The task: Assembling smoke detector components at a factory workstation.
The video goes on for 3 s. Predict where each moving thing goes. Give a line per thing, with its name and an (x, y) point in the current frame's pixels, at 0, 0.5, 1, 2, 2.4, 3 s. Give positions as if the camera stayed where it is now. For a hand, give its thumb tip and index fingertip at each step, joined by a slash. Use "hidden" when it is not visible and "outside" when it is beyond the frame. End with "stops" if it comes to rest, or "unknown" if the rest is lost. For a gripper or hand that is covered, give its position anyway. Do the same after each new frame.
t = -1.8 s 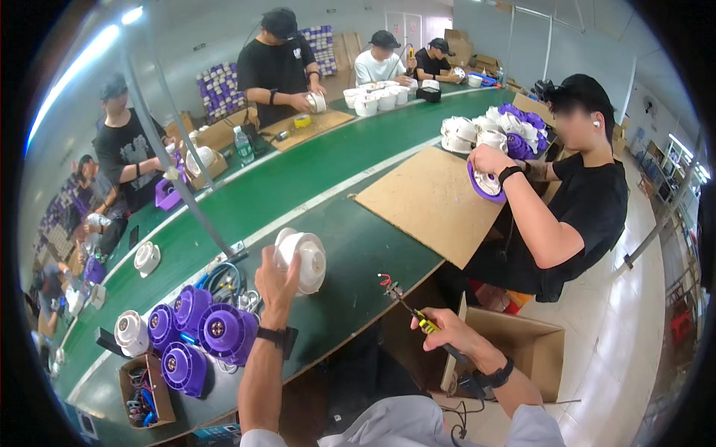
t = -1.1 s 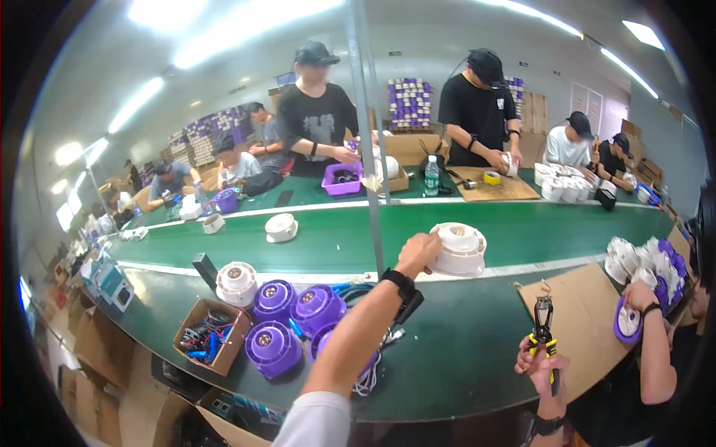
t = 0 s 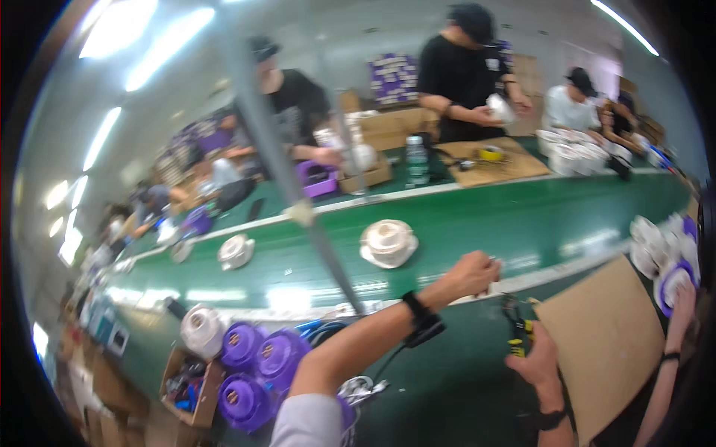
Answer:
yellow and black pliers: (518, 333) (531, 329) (523, 338) (551, 317) (527, 386) (547, 421)
small circuit board with red wire: (492, 279) (484, 267) (451, 220) (423, 226) stops
left hand: (498, 262)/(492, 282) (492, 218)/(493, 243) (448, 184)/(451, 199) (519, 222)/(514, 218) unknown
right hand: (506, 357)/(524, 332) (522, 353)/(520, 326) (513, 365)/(515, 333) (550, 326)/(538, 315) (534, 413)/(525, 403) (535, 428)/(519, 413)

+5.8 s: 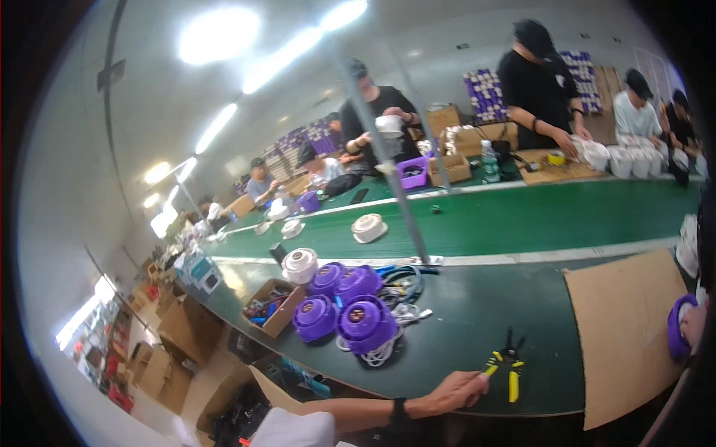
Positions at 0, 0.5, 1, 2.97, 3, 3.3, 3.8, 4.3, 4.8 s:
yellow and black pliers: (507, 360) (505, 331) (477, 285) (546, 387) (544, 386) (541, 397) (549, 409) (548, 382) (522, 348)
white round plastic housing: hidden hidden (517, 418) (528, 334) (526, 333) (528, 333) (518, 314) (498, 297) (481, 299)
small circuit board with red wire: hidden hidden hidden (535, 322) (533, 321) (536, 320) (530, 301) (510, 294) (497, 310)
left hand: (485, 374)/(482, 393) (498, 340)/(498, 364) (467, 314)/(479, 325) (509, 318)/(497, 321) (509, 316)/(496, 320) (514, 310)/(506, 318) (504, 288)/(508, 298) (483, 286)/(489, 281) (477, 297)/(483, 289)

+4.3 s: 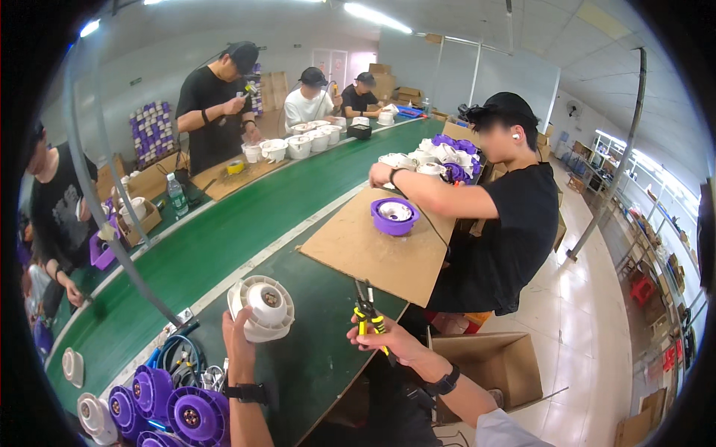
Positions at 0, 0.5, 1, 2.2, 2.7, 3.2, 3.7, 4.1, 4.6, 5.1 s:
yellow and black pliers: (368, 316) (320, 321) (301, 333) (305, 337) (303, 337) (295, 337) (307, 330) (316, 317) (358, 349) (312, 328)
white round plastic housing: (262, 307) (255, 319) (251, 317) (258, 323) (256, 326) (253, 326) (267, 317) (276, 310) (248, 307) (263, 322)
small circuit board with red wire: (270, 297) (275, 315) (272, 317) (281, 330) (279, 329) (275, 329) (287, 325) (295, 317) (264, 310) (278, 324)
left hand: (245, 308)/(242, 302) (252, 318)/(247, 311) (249, 319)/(243, 313) (263, 332)/(252, 321) (260, 335)/(249, 323) (263, 320)/(245, 313) (281, 327)/(233, 303) (288, 298)/(255, 284) (251, 294)/(224, 283) (261, 308)/(236, 303)
right hand: (359, 335)/(351, 321) (323, 339)/(324, 315) (309, 352)/(310, 324) (304, 354)/(313, 339) (304, 351)/(308, 344) (299, 355)/(306, 339) (311, 349)/(317, 332) (325, 334)/(330, 309) (361, 363)/(369, 360) (321, 345)/(323, 316)

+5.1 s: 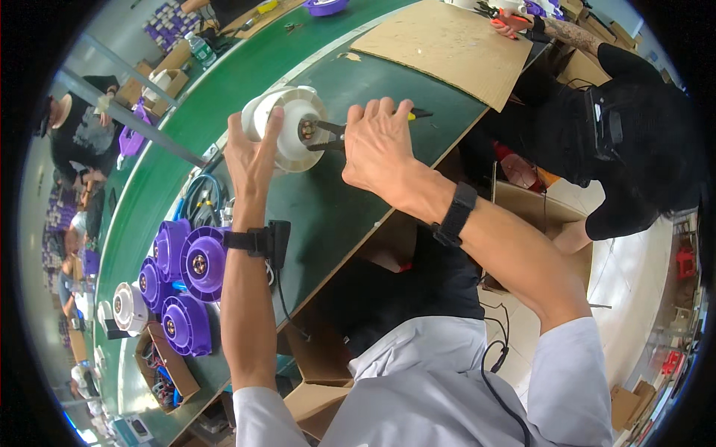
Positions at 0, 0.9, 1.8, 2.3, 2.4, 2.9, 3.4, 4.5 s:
yellow and black pliers: (351, 135) (352, 130) (394, 107) (374, 142) (368, 149) (349, 159) (349, 158) (364, 160)
white round plastic housing: (286, 130) (291, 127) (279, 144) (276, 134) (278, 128) (281, 126) (289, 128) (304, 128)
small circuit board with red wire: (307, 130) (318, 130) (288, 137) (298, 137) (302, 132) (311, 135) (315, 136) (333, 137)
left hand: (280, 108)/(257, 115) (302, 107)/(267, 107) (249, 132)/(248, 139) (261, 133)/(245, 135) (268, 131)/(244, 131) (279, 136)/(241, 129) (284, 139)/(248, 130) (306, 144)/(261, 129)
right hand: (362, 156)/(366, 120) (366, 153)/(368, 120) (373, 121)/(392, 106) (383, 165)/(371, 122) (371, 174)/(375, 143) (356, 185)/(375, 170) (350, 191)/(367, 186) (373, 177)/(384, 171)

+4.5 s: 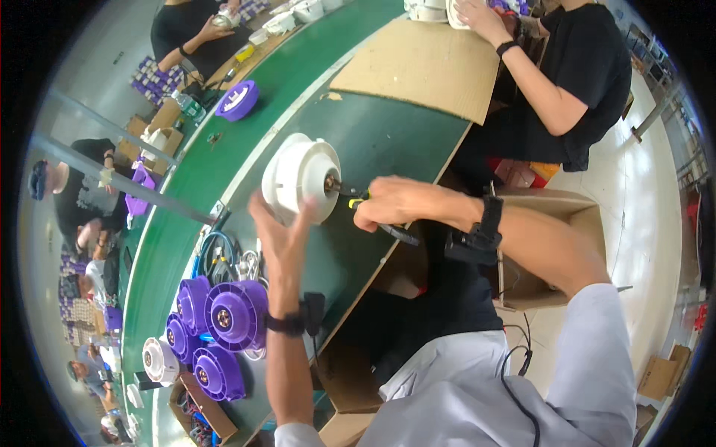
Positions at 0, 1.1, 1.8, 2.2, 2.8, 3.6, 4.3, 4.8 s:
yellow and black pliers: (364, 200) (374, 186) (375, 189) (375, 200) (365, 174) (360, 182) (379, 191) (350, 194)
white round plastic housing: (302, 179) (305, 168) (300, 188) (313, 169) (309, 164) (309, 162) (299, 164) (301, 168)
small circuit board with red wire: (331, 183) hidden hidden hidden (330, 168) (331, 167) (315, 165) (326, 174)
left hand: (306, 194)/(262, 184) (323, 167)/(281, 165) (315, 155)/(280, 153) (332, 193)/(289, 171) (306, 153)/(280, 170) (304, 146)/(281, 167) (286, 148)/(268, 169) (296, 161)/(277, 180)
right hand: (375, 215)/(385, 207) (385, 207)/(394, 181) (386, 206)/(390, 167) (387, 213)/(384, 214) (379, 196)/(387, 162) (374, 203)/(389, 190) (386, 214)/(401, 189) (354, 221)/(375, 219)

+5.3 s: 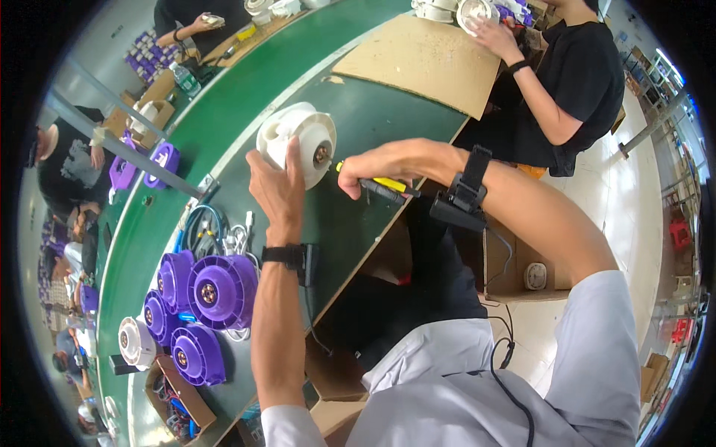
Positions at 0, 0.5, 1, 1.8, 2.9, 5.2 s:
yellow and black pliers: (358, 177) (345, 168) (336, 172) (408, 159) (405, 140) (394, 136)
white round plastic housing: (296, 145) (292, 150) (295, 149) (314, 162) (199, 144) (170, 167)
small circuit board with red wire: (321, 154) (315, 147) (315, 156) (368, 127) (380, 109) hidden
left hand: (293, 138)/(267, 149) (286, 131)/(265, 156) (291, 126)/(261, 147) (289, 137)/(290, 171) (202, 147)/(196, 147) (225, 107)/(213, 119)
right hand: (347, 186)/(364, 193) (361, 182)/(372, 171) (343, 192)/(363, 195) (422, 184)/(413, 182) (414, 163)/(402, 158) (386, 142)/(374, 140)

